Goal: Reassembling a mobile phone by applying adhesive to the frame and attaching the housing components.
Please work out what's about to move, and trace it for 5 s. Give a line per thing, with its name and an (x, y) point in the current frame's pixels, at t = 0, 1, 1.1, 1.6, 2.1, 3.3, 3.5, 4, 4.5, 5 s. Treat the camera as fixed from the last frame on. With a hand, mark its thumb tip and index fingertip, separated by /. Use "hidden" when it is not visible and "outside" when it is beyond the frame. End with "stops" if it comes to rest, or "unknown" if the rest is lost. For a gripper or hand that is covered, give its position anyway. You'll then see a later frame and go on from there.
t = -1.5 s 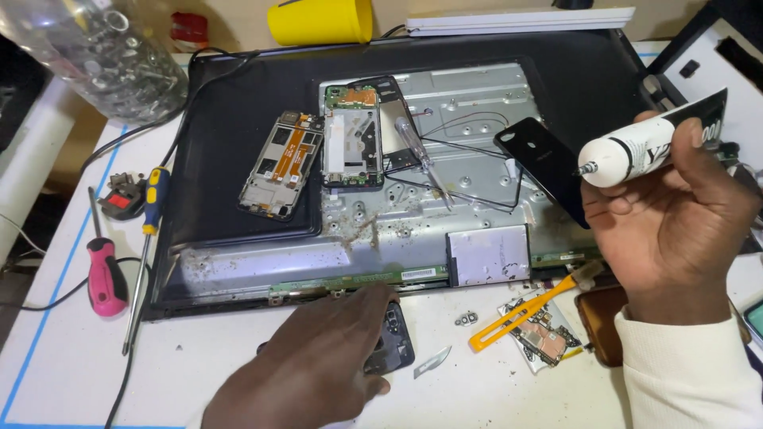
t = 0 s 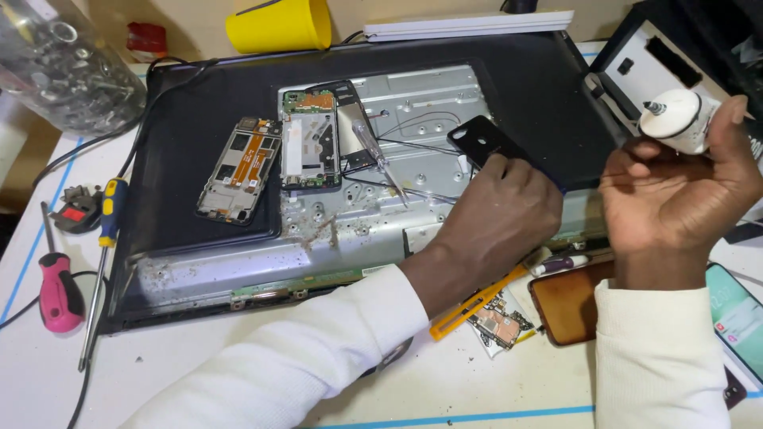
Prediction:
black and white glue tube: (689, 120) (609, 122) (577, 136) (538, 150) (534, 151) (503, 189) (538, 146) (496, 137) (472, 141) (472, 141)
phone back cover, black with grey inside: (495, 149) (395, 136) (395, 140) (401, 193) (384, 198) (376, 220) (380, 219) (320, 174) (305, 184) (304, 168)
left hand: (527, 199)/(532, 202) (332, 171)/(317, 154) (336, 175)/(320, 160) (398, 231)/(418, 212) (372, 206)/(412, 187) (315, 165)/(406, 161) (376, 242)/(399, 179) (304, 158)/(307, 137) (282, 155)/(291, 127) (311, 173)/(285, 117)
right hand: (725, 102)/(681, 106) (654, 104)/(578, 133) (612, 121)/(556, 132) (542, 141)/(533, 141) (529, 145)/(518, 146) (500, 188)/(515, 172) (548, 133)/(522, 132) (476, 146)/(502, 109) (392, 205)/(392, 197) (366, 228)/(373, 259)

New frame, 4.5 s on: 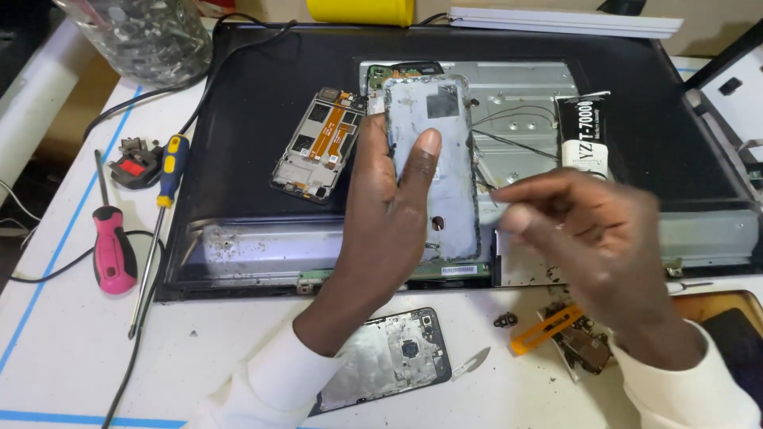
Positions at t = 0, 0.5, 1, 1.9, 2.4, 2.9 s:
phone back cover, black with grey inside: (434, 169) (434, 151) (329, 105) (498, 286) (456, 208) (461, 207)
opened phone body with silver plate: (384, 359) (384, 359) (368, 356) (319, 355) stops
small scalpel blade: (471, 362) (471, 362) (476, 391) outside (511, 200) (491, 209)
left hand: (430, 132)/(427, 103) (465, 157)/(416, 90) (343, 98)/(309, 30) (501, 326)/(503, 202) (469, 227)/(471, 195) (475, 206)/(477, 188)
right hand: (518, 205)/(510, 196) (490, 228)/(481, 262) (417, 392)/(405, 310) outside (540, 221)/(542, 199) (504, 217)/(503, 209)

